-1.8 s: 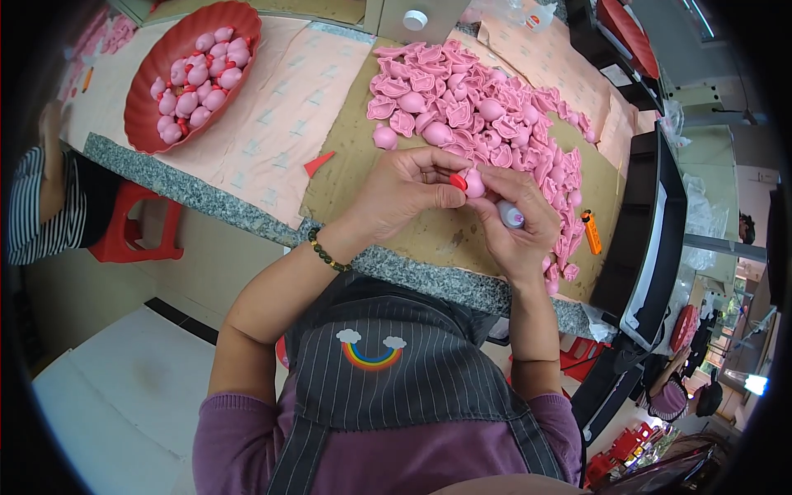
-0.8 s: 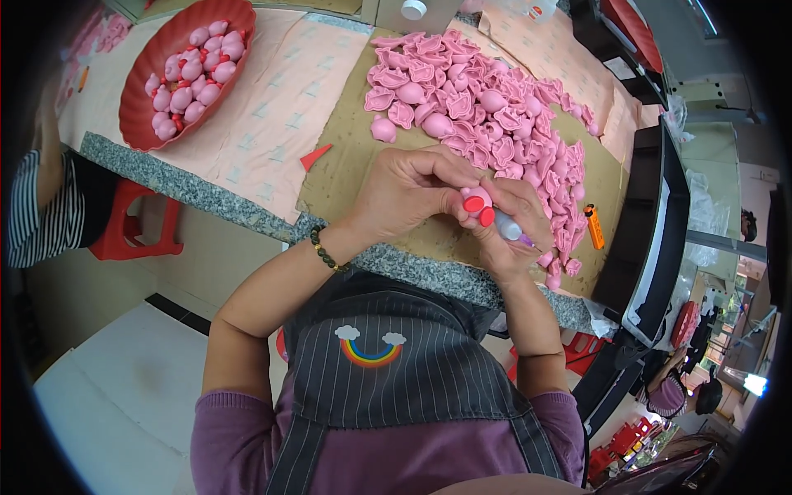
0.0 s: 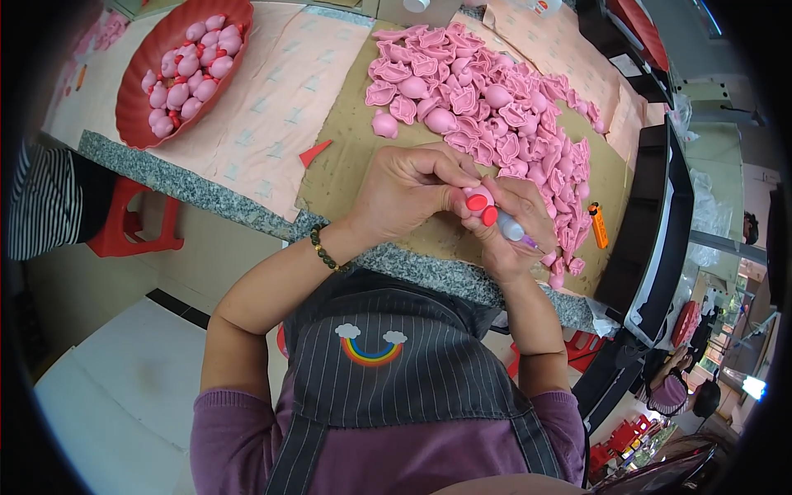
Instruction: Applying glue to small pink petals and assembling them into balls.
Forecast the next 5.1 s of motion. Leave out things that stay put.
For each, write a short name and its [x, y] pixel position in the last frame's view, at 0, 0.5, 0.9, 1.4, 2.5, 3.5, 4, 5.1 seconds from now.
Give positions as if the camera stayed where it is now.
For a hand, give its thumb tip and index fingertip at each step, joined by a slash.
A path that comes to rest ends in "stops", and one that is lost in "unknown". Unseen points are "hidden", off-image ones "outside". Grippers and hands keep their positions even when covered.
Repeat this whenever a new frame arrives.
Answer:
pink ball toy with red feet: [479, 203] [484, 185] [471, 200] hidden [472, 191] [474, 197] [479, 179] [476, 199]
glue bottle with purple nozzle: [511, 229] [517, 212] [505, 231] hidden [502, 220] [503, 223] [522, 202] [499, 225]
left hand: [466, 201]/[472, 187] [473, 195]/[485, 161] [457, 207]/[472, 173] [463, 198]/[481, 170] [463, 195]/[472, 176] [463, 199]/[470, 181] [470, 171]/[480, 160] [467, 196]/[475, 183]
right hand: [463, 220]/[487, 181] [464, 212]/[489, 172] [452, 219]/[487, 182] [450, 213]/[483, 175] [456, 210]/[486, 181] [457, 212]/[488, 181] [469, 195]/[497, 167] [453, 216]/[486, 181]

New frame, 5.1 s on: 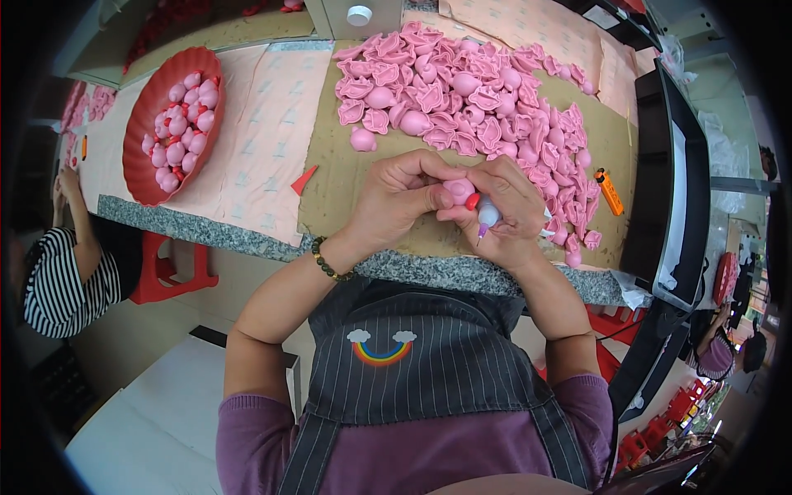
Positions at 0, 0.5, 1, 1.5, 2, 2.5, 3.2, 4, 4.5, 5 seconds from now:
pink ball toy with red feet: [460, 193] [457, 182] [460, 196] [294, 109] hidden hidden hidden hidden hidden hidden
glue bottle with purple nozzle: [488, 214] [492, 204] [488, 219] [470, 200] [414, 200] [398, 194] [394, 212] [495, 141] [480, 222] [442, 203]
handful of small red pieces: hidden hidden hidden hidden hidden hidden hidden [424, 163] [387, 170] [387, 170]
left hand: [450, 192]/[457, 177] [444, 185]/[453, 160] [450, 197]/[452, 180] [296, 117]/[285, 105] [260, 105]/[248, 79] outside outside [439, 187]/[436, 173] [365, 118]/[348, 105] [371, 178]/[372, 167]
right hand: [440, 215]/[465, 173] [448, 199]/[462, 159] [437, 217]/[467, 172] [437, 197]/[440, 160] [396, 190]/[384, 171] [378, 179]/[370, 167] [383, 207]/[365, 181] [455, 121]/[455, 118] [448, 209]/[451, 195] [446, 197]/[436, 183]

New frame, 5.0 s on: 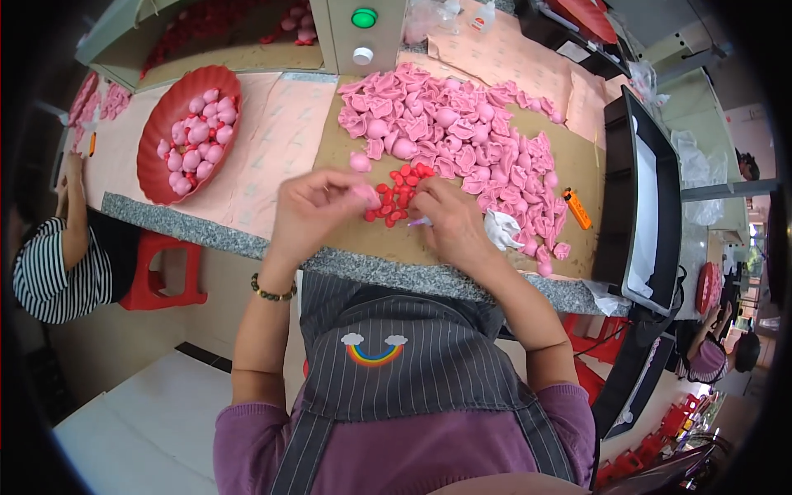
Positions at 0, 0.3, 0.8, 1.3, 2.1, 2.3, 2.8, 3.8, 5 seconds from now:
glue bottle with purple nozzle: [424, 220] [447, 206] [460, 197] [463, 207] [466, 203] [460, 207] [458, 209] [454, 210] [466, 210]
pink petal half shell: [365, 196] [407, 215] [403, 197] [409, 209] [414, 202] [412, 201] [420, 210] [417, 192] [396, 214]
small red feet piece: hidden hidden [420, 190] [425, 199] [430, 195] [426, 196] [429, 207] [407, 200] [380, 211]
left hand: [364, 195]/[365, 186] [407, 215]/[409, 207] [405, 200]/[412, 191] [408, 198]/[412, 187] [411, 208]/[412, 187] [412, 206]/[414, 191] [411, 212]/[418, 201] [413, 207]/[413, 179] [388, 222]/[390, 195]
right hand: [428, 216]/[419, 202] [436, 199]/[425, 186] [429, 197]/[427, 180] [426, 208]/[433, 200] [429, 202]/[432, 181] [428, 204]/[427, 181] [424, 211]/[431, 195] [423, 205]/[426, 195] [443, 221]/[442, 178]

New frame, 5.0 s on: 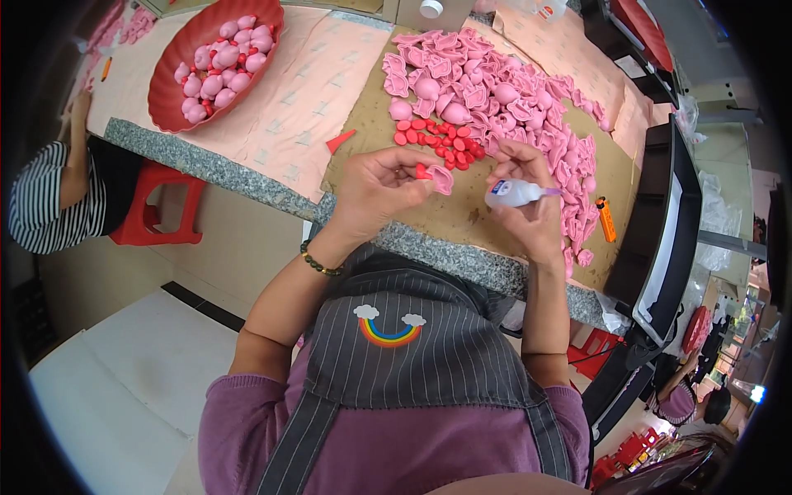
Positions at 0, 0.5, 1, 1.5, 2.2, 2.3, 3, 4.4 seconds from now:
glue bottle with purple nozzle: [515, 193] [519, 201] [524, 217] [511, 216] stops
pink petal half shell: [439, 179] [447, 177] [451, 176] [454, 182] [454, 185] [454, 185] [455, 184] [450, 175]
small red feet piece: [422, 172] [430, 172] [437, 178] [440, 180] [440, 180] [440, 180] [442, 182] [437, 175]
left hand: [429, 186]/[436, 158] [436, 181]/[444, 165] [440, 188]/[448, 160] [441, 190]/[452, 170] [443, 191]/[453, 169] [443, 191]/[454, 169] [444, 194]/[454, 170] [440, 187]/[449, 158]
right hand: [489, 199]/[497, 154] [502, 214]/[512, 190] [501, 220]/[524, 197] [489, 218]/[511, 200] [492, 217]/[516, 199] stops

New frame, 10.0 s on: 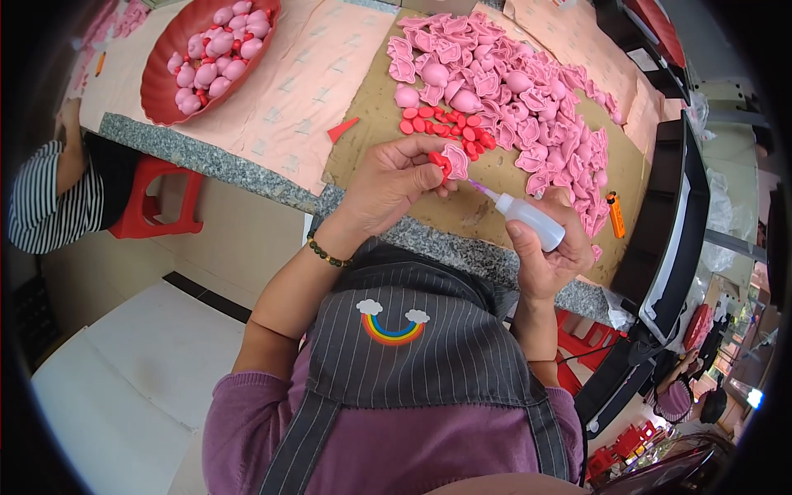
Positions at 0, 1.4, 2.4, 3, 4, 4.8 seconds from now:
glue bottle with purple nozzle: [531, 220] [582, 221] [592, 206] [519, 210] [535, 211] [523, 233]
pink petal half shell: [455, 162] [451, 174] [453, 169] [469, 180] [476, 185] [480, 188]
small red feet piece: [441, 165] [435, 176] [437, 171] [455, 181] [462, 181] [473, 191]
pink petal half shell: hidden hidden [570, 184] [491, 178] [502, 188] [493, 195]
left hand: [434, 170]/[452, 142] [437, 187]/[452, 156] [438, 175]/[453, 147] [451, 184]/[469, 162] [458, 184]/[478, 166] [473, 204]/[485, 174]
right hand: [510, 223]/[528, 205] [555, 197]/[567, 202] [570, 196]/[560, 175] [496, 187]/[503, 174] [493, 204]/[503, 178] [491, 208]/[499, 187]

